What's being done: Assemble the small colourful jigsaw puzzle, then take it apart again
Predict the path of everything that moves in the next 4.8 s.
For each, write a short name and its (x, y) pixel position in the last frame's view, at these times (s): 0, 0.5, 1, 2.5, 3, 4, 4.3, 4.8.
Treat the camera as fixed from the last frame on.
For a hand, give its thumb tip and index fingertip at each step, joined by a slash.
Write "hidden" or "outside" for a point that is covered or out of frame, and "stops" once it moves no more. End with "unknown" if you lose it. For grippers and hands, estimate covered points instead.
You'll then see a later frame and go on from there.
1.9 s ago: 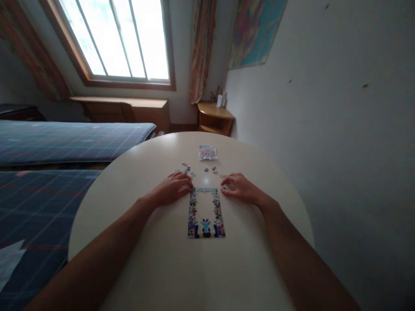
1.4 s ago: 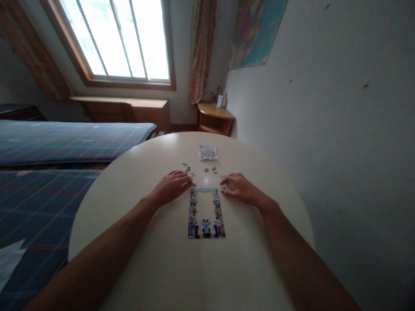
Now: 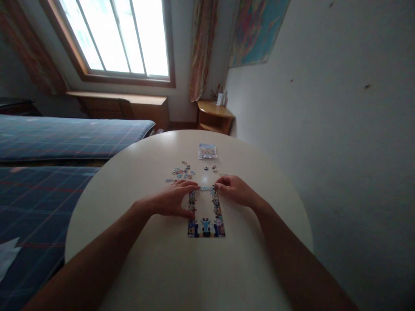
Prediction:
multicoloured jigsaw piece: (215, 186) (205, 209) (205, 217) stops
dark blue jigsaw piece: hidden hidden (225, 187) (222, 187) (224, 190) (210, 207) stops
left hand: (193, 219)/(201, 189) (193, 220)/(202, 192) (200, 227)/(205, 191) (207, 220)/(211, 191) (206, 220)/(212, 191) (204, 217)/(211, 197) (204, 219)/(212, 197) (207, 205)/(206, 205)
right hand: (216, 185)/(214, 188) (207, 209)/(206, 211) (208, 215)/(208, 217) (224, 190)/(222, 187) (225, 193)/(226, 189) (212, 209)/(210, 209) (214, 211)/(207, 207) (212, 207)/(213, 202)

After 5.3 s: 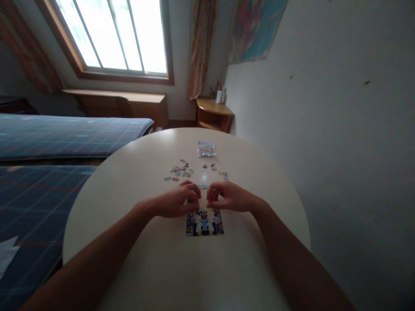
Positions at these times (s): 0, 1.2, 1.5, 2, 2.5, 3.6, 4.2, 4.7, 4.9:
dark blue jigsaw piece: (199, 209) (197, 215) (197, 215) (197, 216) (205, 208) (208, 214) stops
left hand: (198, 207)/(197, 212) (195, 214)/(194, 216) (195, 215)/(193, 215) (195, 225)/(196, 218) (199, 212)/(203, 210) (201, 217)/(208, 200) (197, 221)/(209, 201) stops
right hand: (208, 208)/(209, 202) (209, 206)/(207, 203) (209, 206)/(207, 204) (209, 207)/(207, 203) (209, 206)/(207, 204) (216, 214)/(215, 216) (217, 217)/(218, 218) (214, 220)/(213, 215) (212, 222)/(212, 217)

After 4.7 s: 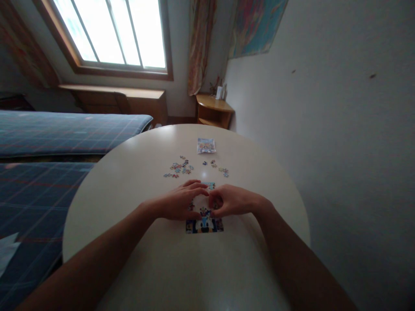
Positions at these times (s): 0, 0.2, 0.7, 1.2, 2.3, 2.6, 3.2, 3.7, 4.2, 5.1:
dark blue jigsaw piece: (210, 213) (210, 213) (210, 212) (206, 211) (195, 213) stops
left hand: (199, 218)/(210, 199) (199, 218)/(210, 199) (198, 218)/(209, 200) (199, 219)/(208, 200) (189, 218)/(200, 192) (189, 218)/(200, 193) (190, 220)/(201, 193) (196, 218)/(202, 186) (196, 205)/(200, 178) (174, 169)/(176, 165)
right hand: (214, 217)/(213, 212) (212, 219)/(212, 214) (217, 212)/(211, 213) (212, 214)/(209, 216) (198, 211)/(191, 215) (197, 210)/(190, 216) (197, 215)/(192, 213) (211, 192)/(208, 189) (222, 177)/(220, 172) (229, 171)/(226, 170)

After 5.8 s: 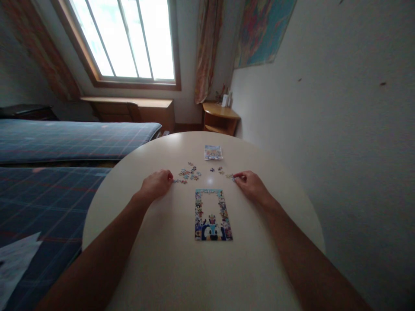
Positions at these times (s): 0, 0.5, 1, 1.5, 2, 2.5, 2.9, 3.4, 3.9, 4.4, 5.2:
dark blue jigsaw piece: (212, 169) (212, 169) (212, 169) (212, 169) (212, 169) (212, 169) (212, 169) (211, 170) (223, 183) (234, 194) (219, 220)
left hand: (171, 179)/(171, 181) (173, 180)/(173, 181) (182, 174)/(184, 167) (180, 172)/(181, 167) (182, 172)/(182, 169) (182, 173)/(182, 169) (183, 173)/(182, 169) (182, 173)/(182, 169) (194, 178)/(194, 171) (210, 228)/(217, 195) (205, 232)/(214, 196)
right hand: (236, 179)/(234, 177) (236, 179)/(234, 177) (231, 176)/(232, 171) (229, 180)/(231, 171) (235, 182)/(234, 176) (235, 181)/(234, 180) (227, 179)/(222, 173) (212, 175)/(209, 173) (227, 186)/(221, 183) (234, 198)/(233, 194) (222, 222)/(217, 222)

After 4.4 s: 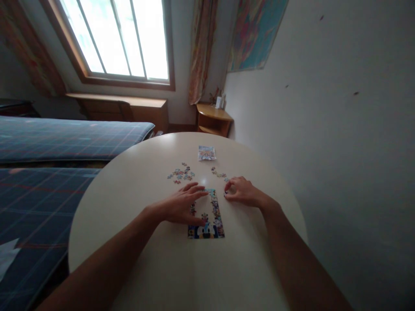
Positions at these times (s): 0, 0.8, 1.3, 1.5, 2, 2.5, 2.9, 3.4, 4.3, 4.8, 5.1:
partly assembled jigsaw puzzle: (206, 213) (206, 213) (206, 213) (206, 213) (205, 211) (205, 205) stops
dark blue jigsaw piece: (226, 193) (212, 218) (210, 220) (210, 220) (211, 212) stops
left hand: (203, 226)/(209, 194) (198, 230)/(207, 195) (199, 228)/(207, 195) (199, 228)/(206, 195) (199, 225)/(205, 194) (197, 202)/(200, 180) (179, 180)/(179, 169) (174, 182)/(175, 182) (173, 174)/(175, 171) (186, 180)/(188, 175) (188, 181)/(190, 179)
right hand: (227, 197)/(225, 193) (215, 220)/(210, 220) (215, 221)/(208, 221) (216, 221)/(211, 222) (212, 209)/(210, 202) (215, 187)/(211, 183) (216, 181)/(212, 179) (228, 176)/(229, 169) (227, 178)/(228, 169) (227, 175)/(228, 168) (227, 174)/(227, 168)

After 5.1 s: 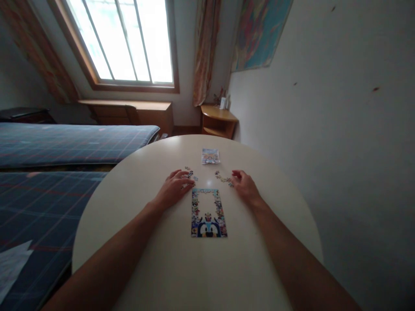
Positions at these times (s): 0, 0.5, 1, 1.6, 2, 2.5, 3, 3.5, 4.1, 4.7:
light blue patterned jigsaw piece: hidden hidden hidden hidden hidden hidden (171, 181) (173, 182) (191, 185) (206, 192)
left hand: (192, 186)/(194, 184) (191, 185)/(191, 184) (190, 185)/(189, 184) (177, 178)/(178, 171) (178, 178)/(179, 170) (176, 176)/(178, 168) (170, 179)/(171, 177) (171, 183)/(172, 184) (188, 185)/(190, 186) (209, 194)/(205, 194)
right hand: (232, 178)/(232, 172) (238, 179)/(233, 173) (237, 180)/(231, 173) (237, 180)/(232, 173) (238, 180)/(232, 174) (236, 179)/(231, 175) (230, 177)/(227, 176) (229, 182)/(227, 181) (222, 183)/(219, 181) (209, 190)/(204, 187)

